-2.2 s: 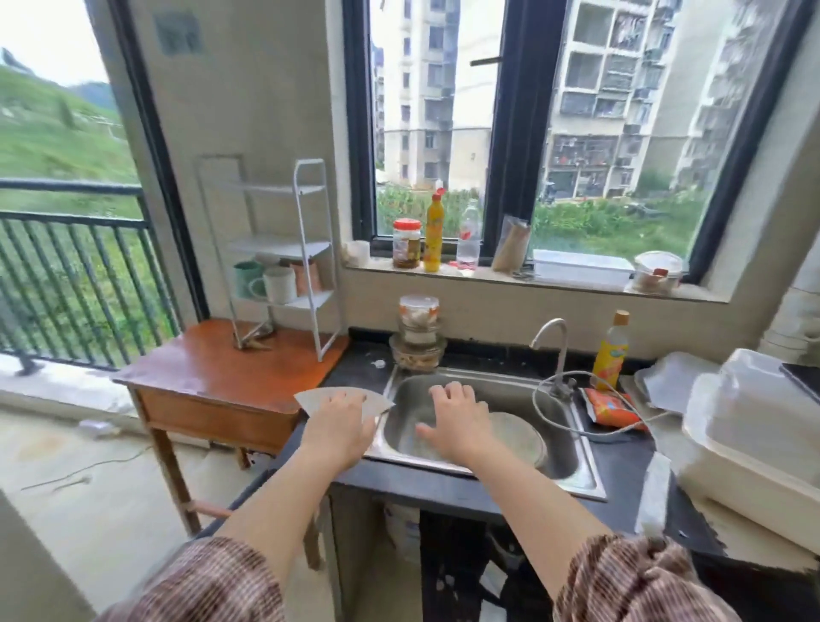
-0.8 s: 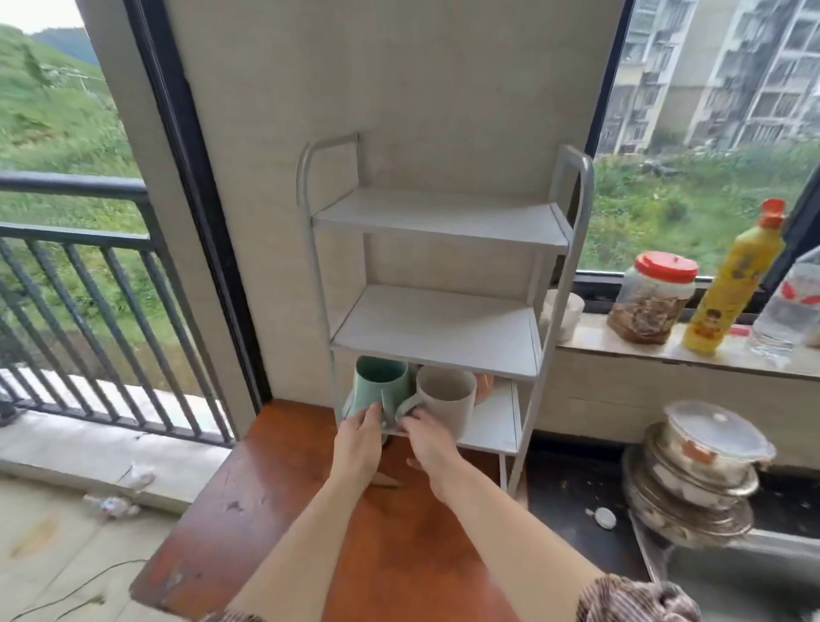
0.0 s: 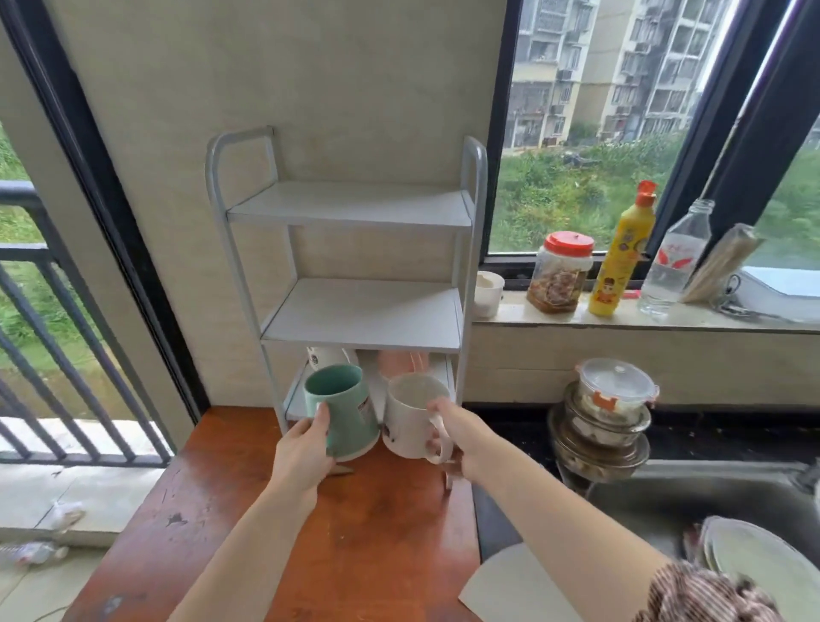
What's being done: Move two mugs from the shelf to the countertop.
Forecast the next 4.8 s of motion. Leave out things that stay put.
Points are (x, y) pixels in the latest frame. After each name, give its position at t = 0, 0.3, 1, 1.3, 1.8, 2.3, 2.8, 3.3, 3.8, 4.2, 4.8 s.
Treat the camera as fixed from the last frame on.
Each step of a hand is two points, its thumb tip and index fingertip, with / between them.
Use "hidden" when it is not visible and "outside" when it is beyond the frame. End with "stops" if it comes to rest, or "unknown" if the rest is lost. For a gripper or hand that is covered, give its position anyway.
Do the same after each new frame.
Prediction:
mint green mug: (342, 410) (423, 461) outside outside hidden hidden hidden hidden hidden hidden hidden
white mug with small print: (415, 415) (515, 472) outside hidden hidden hidden hidden hidden hidden hidden hidden
left hand: (325, 403)/(325, 416) (404, 455)/(403, 460) outside outside unknown
right hand: (428, 408)/(423, 422) (542, 463)/(534, 479) outside unknown

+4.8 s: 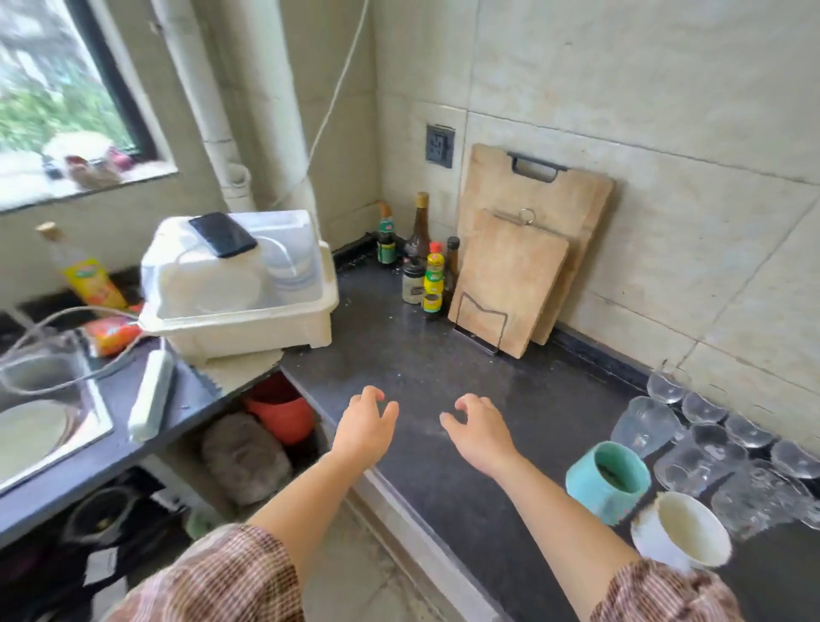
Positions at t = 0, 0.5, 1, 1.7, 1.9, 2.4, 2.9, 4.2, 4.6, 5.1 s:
salmon pink mug: hidden outside outside outside outside outside outside outside outside (117, 539)
left hand: (392, 399)/(381, 396) outside outside outside outside outside outside outside outside outside
right hand: (444, 411)/(455, 405) outside/(2, 498) outside outside outside outside outside outside outside (102, 530)/(109, 563)

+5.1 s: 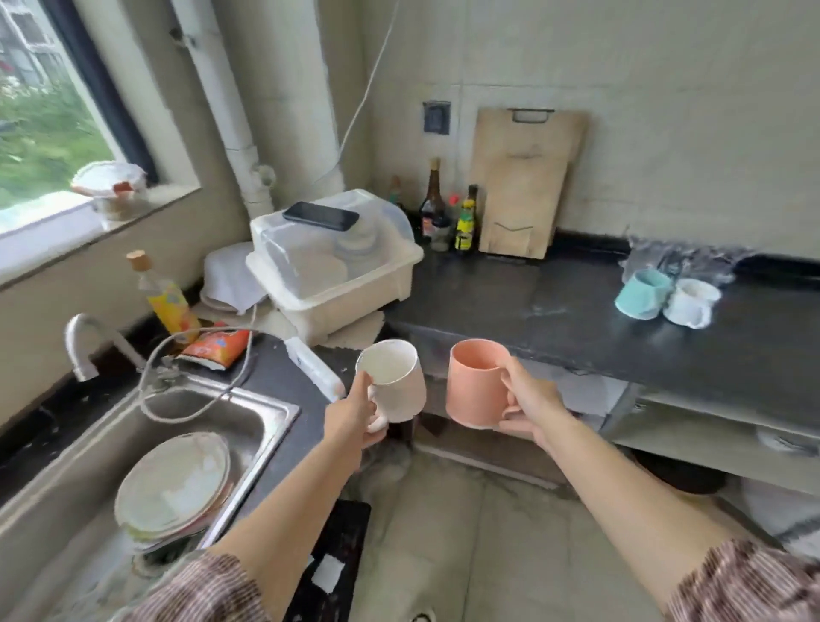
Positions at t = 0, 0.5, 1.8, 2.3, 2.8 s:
white ceramic mug: (392, 380) (578, 316) (769, 297) (756, 297) (758, 298)
salmon pink mug: (479, 382) (640, 334) (811, 314) (798, 312) (798, 318)
left hand: (372, 372)/(379, 398) (560, 305)/(562, 331) (758, 308)/(767, 320) (747, 312)/(764, 325) (754, 316)/(761, 327)
right hand: (497, 359)/(497, 386) (663, 321)/(656, 343) outside (814, 316)/(808, 329) (809, 318)/(810, 336)

